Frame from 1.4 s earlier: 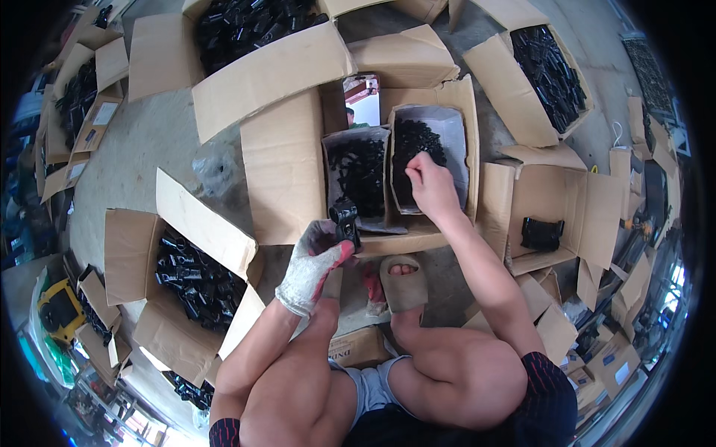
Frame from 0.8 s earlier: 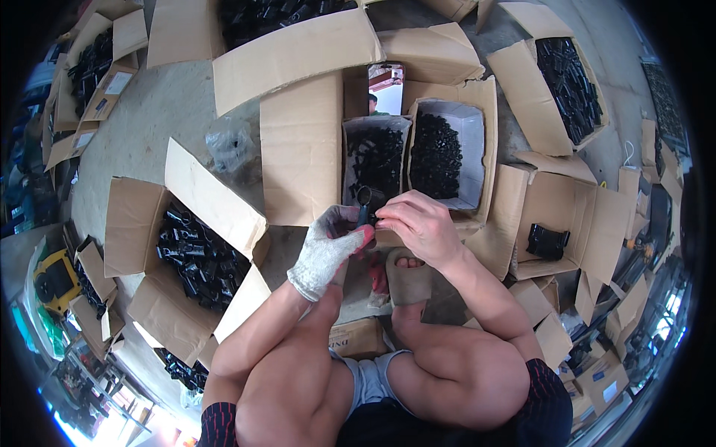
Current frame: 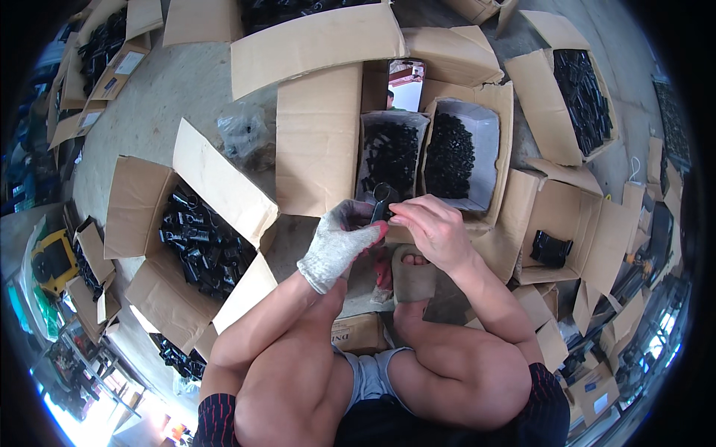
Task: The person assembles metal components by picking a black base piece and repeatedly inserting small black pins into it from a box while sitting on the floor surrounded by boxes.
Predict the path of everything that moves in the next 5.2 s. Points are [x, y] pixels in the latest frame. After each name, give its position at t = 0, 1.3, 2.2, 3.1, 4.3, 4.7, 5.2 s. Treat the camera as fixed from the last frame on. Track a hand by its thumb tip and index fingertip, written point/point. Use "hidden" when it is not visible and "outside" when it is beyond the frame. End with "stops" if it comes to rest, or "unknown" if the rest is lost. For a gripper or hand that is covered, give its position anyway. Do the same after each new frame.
black metal pipe clamp: [381, 205] [380, 206] [373, 205] [541, 238] hidden hidden hidden
black metal pipe clamp: hidden hidden hidden hidden [382, 191] [384, 189] [376, 205]
left hand: [384, 225]/[373, 212] [387, 228]/[367, 210] [378, 225]/[363, 205] [187, 248]/[204, 237] [373, 210]/[349, 166] [363, 199]/[346, 163] [365, 207]/[365, 182]
right hand: [396, 221]/[398, 208] [383, 220]/[401, 222] [391, 213]/[399, 225] [530, 226]/[536, 233] [394, 205]/[387, 213] [409, 198]/[406, 186] [398, 219]/[397, 199]

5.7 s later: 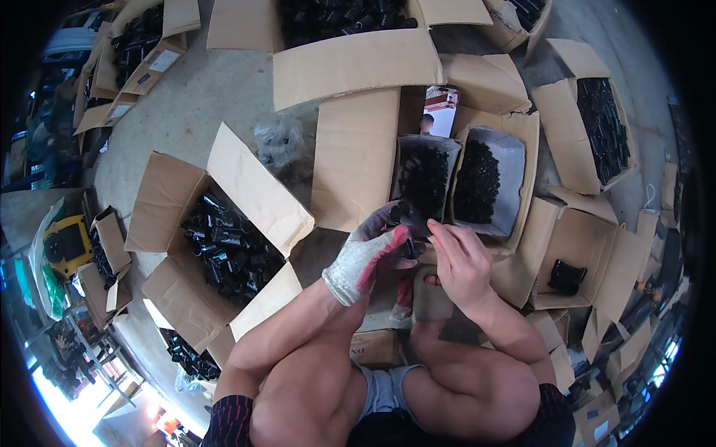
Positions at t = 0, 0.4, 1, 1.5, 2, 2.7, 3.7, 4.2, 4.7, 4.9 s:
black metal pipe clamp: [409, 228] [398, 228] [397, 230] [392, 235] [391, 229] [383, 232] [389, 235] [403, 239] [413, 220] [411, 222]
small black bolt: hidden hidden hidden hidden hidden hidden [404, 232] [418, 243] hidden hidden
left hand: [400, 227]/[400, 207] [393, 228]/[393, 207] [396, 233]/[388, 202] [392, 243]/[382, 208] [386, 234]/[383, 208] [380, 233]/[376, 206] [389, 250]/[378, 203] [407, 264]/[402, 215] [409, 235]/[406, 213] [408, 236]/[413, 224]
right hand: [432, 239]/[433, 220] [416, 251]/[415, 232] [399, 266]/[409, 234] [398, 266]/[405, 233] [414, 249]/[409, 233] [424, 184]/[423, 175] [408, 238]/[408, 228] [421, 250]/[424, 238] [417, 245]/[414, 221] [423, 240]/[431, 215]

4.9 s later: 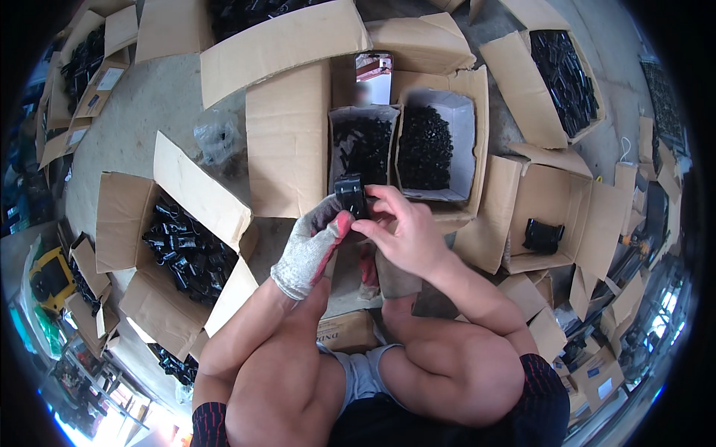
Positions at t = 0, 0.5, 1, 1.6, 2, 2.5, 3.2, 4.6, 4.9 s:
black metal pipe clamp: [351, 198] [344, 204] [345, 205] [344, 199] [344, 199] [343, 203] [344, 211] [348, 210] [334, 209]
left hand: [348, 213]/[357, 199] [347, 226]/[341, 210] [349, 228]/[341, 214] [356, 223]/[342, 214] [359, 222]/[341, 216] [358, 222]/[340, 217] [359, 229]/[339, 217] [358, 229]/[338, 212] [350, 234]/[336, 218]
right hand: [366, 215]/[373, 187] [429, 139]/[429, 134] [429, 139]/[430, 136] [367, 213]/[368, 203] [365, 211]/[366, 201] [365, 210]/[366, 202] [361, 213]/[368, 209] [361, 216]/[371, 212] [351, 224]/[366, 218]

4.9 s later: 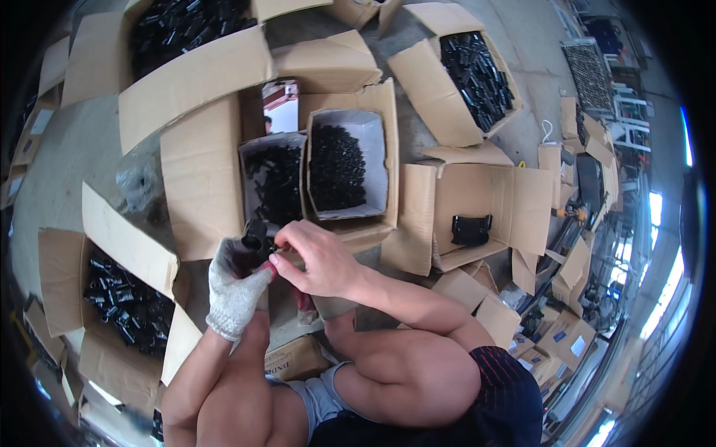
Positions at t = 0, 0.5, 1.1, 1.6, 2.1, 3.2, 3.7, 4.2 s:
black metal pipe clamp: [256, 242] [271, 250] [458, 226] [454, 226] [449, 225] hidden hidden hidden
black metal pipe clamp: hidden hidden hidden [132, 259] [139, 259] [281, 224] [265, 222] [261, 232]
left hand: [275, 265]/[260, 251] [281, 274]/[270, 252] [101, 282]/[111, 273] [118, 256]/[118, 242] [129, 253]/[127, 241] [275, 250]/[243, 191] [261, 242]/[249, 197] [266, 248]/[249, 202]
right hand: [274, 256]/[287, 247] [310, 248]/[317, 252] [459, 232]/[468, 227] [453, 229]/[460, 223] [450, 227]/[454, 220] [313, 234]/[305, 227] [297, 234]/[288, 219] [291, 251]/[282, 237]

